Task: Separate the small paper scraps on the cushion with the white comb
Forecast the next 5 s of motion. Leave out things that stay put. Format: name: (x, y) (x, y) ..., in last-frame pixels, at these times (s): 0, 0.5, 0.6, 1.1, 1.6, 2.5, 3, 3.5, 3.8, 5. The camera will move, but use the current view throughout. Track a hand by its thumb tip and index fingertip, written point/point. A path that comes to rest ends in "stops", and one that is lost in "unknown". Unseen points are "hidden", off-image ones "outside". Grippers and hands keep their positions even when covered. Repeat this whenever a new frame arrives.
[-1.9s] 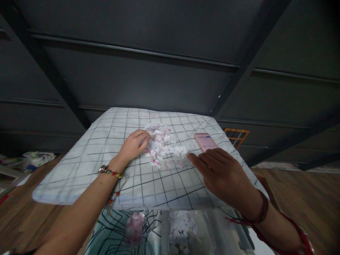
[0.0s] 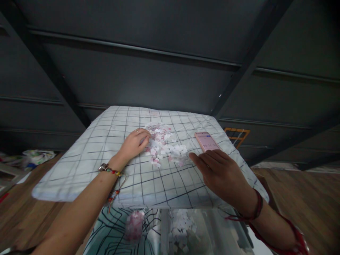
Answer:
white plastic comb: (181, 160) (180, 162) (181, 162) (180, 162) (178, 162) (175, 163) (172, 162) (173, 165) (176, 164) (176, 160)
left hand: (148, 138)/(152, 140) (138, 131)/(139, 128) (134, 131)/(129, 127) (131, 134)/(125, 129) (130, 135)/(125, 129) (129, 137)/(123, 130) stops
right hand: (204, 162)/(190, 158) (202, 164)/(189, 160) (204, 165)/(190, 160) (204, 166)/(190, 162) (200, 161)/(186, 158) (198, 163)/(183, 160) (191, 162)/(179, 159) (196, 165)/(183, 163) (199, 163)/(184, 162) (198, 160)/(184, 156)

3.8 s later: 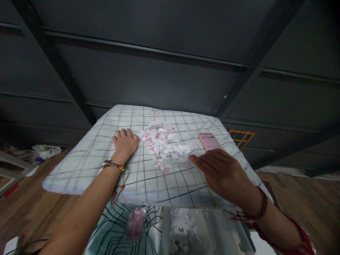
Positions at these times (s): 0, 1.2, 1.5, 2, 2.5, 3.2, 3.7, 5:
white plastic comb: (180, 162) (179, 158) (178, 159) (179, 158) (180, 151) (176, 157) (178, 162) (156, 197)
right hand: (203, 162)/(188, 160) (202, 159)/(188, 155) (201, 160)/(187, 156) (201, 159)/(187, 154) (198, 150)/(186, 147) (197, 158)/(184, 155) (199, 164)/(187, 161) (180, 202)/(165, 192)

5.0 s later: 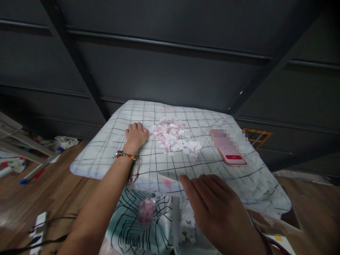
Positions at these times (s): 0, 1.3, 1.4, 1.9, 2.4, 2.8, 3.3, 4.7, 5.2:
white plastic comb: (172, 184) (190, 129) (188, 125) (203, 132) (212, 137) (208, 132) (215, 138) (215, 138) (215, 143)
pile of white and pink paper scraps: (173, 137) (173, 137) (173, 137) (176, 133) (178, 132) stops
right hand: (196, 190)/(181, 180) (207, 127)/(196, 125) (206, 123)/(195, 120) (219, 125)/(205, 126) (225, 129)/(213, 129) (226, 126)/(213, 125) (229, 129)/(216, 131) (231, 130)/(218, 131) (228, 132)/(217, 136)

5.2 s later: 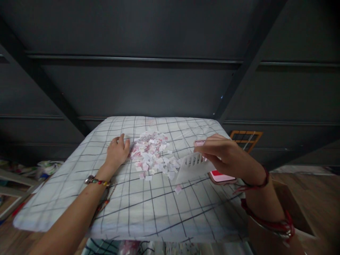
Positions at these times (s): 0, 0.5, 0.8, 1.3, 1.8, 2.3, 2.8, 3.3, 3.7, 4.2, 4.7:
white plastic comb: (192, 166) (196, 166) (196, 166) (195, 165) (197, 164) (195, 164) (194, 168) (192, 170) (192, 172) (192, 170) (193, 174)
right hand: (205, 152)/(194, 157) (207, 150)/(197, 155) (205, 151)/(197, 155) (206, 151)/(198, 157) (208, 149)/(197, 154) (208, 150)/(198, 155) (207, 154)/(197, 158) (209, 158)/(196, 161) (211, 164)/(196, 162) (212, 163)/(197, 161) (214, 166)/(197, 166)

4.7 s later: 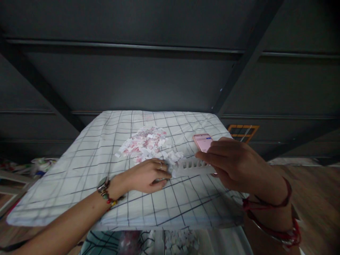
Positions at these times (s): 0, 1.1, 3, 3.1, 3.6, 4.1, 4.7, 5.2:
white plastic comb: (192, 168) (196, 160) (188, 181) (185, 184) (192, 187) (194, 180) (181, 186) (182, 187)
pile of white and pink paper scraps: (149, 145) (145, 144) (145, 156) (145, 156) (145, 156) (145, 156) (148, 152) (150, 150)
left hand: (167, 182)/(172, 182) (162, 168)/(161, 171) unknown
right hand: (214, 159)/(197, 159) (219, 153)/(200, 152) (219, 188)/(199, 177) (216, 192)/(195, 181) (224, 203)/(204, 188) (220, 189)/(205, 176) (211, 193)/(191, 182) (217, 191)/(194, 181)

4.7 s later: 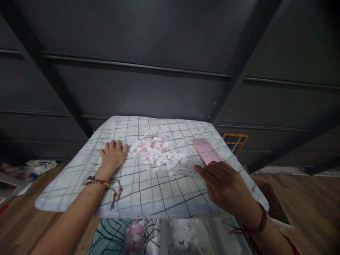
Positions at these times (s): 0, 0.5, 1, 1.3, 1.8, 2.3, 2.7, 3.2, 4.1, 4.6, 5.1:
white plastic comb: (187, 172) (188, 174) (191, 177) (199, 195) (207, 203) (168, 171) (175, 171) (196, 203) (199, 151) (194, 160) (184, 166)
right hand: (209, 175)/(195, 170) (214, 175)/(197, 170) (213, 172)/(198, 173) (227, 186)/(211, 190) (238, 197)/(220, 198) (190, 166)/(178, 167) (196, 169)/(183, 170) (226, 196)/(211, 200) (212, 153)/(203, 148) (210, 157)/(200, 153) (202, 165)/(189, 162)

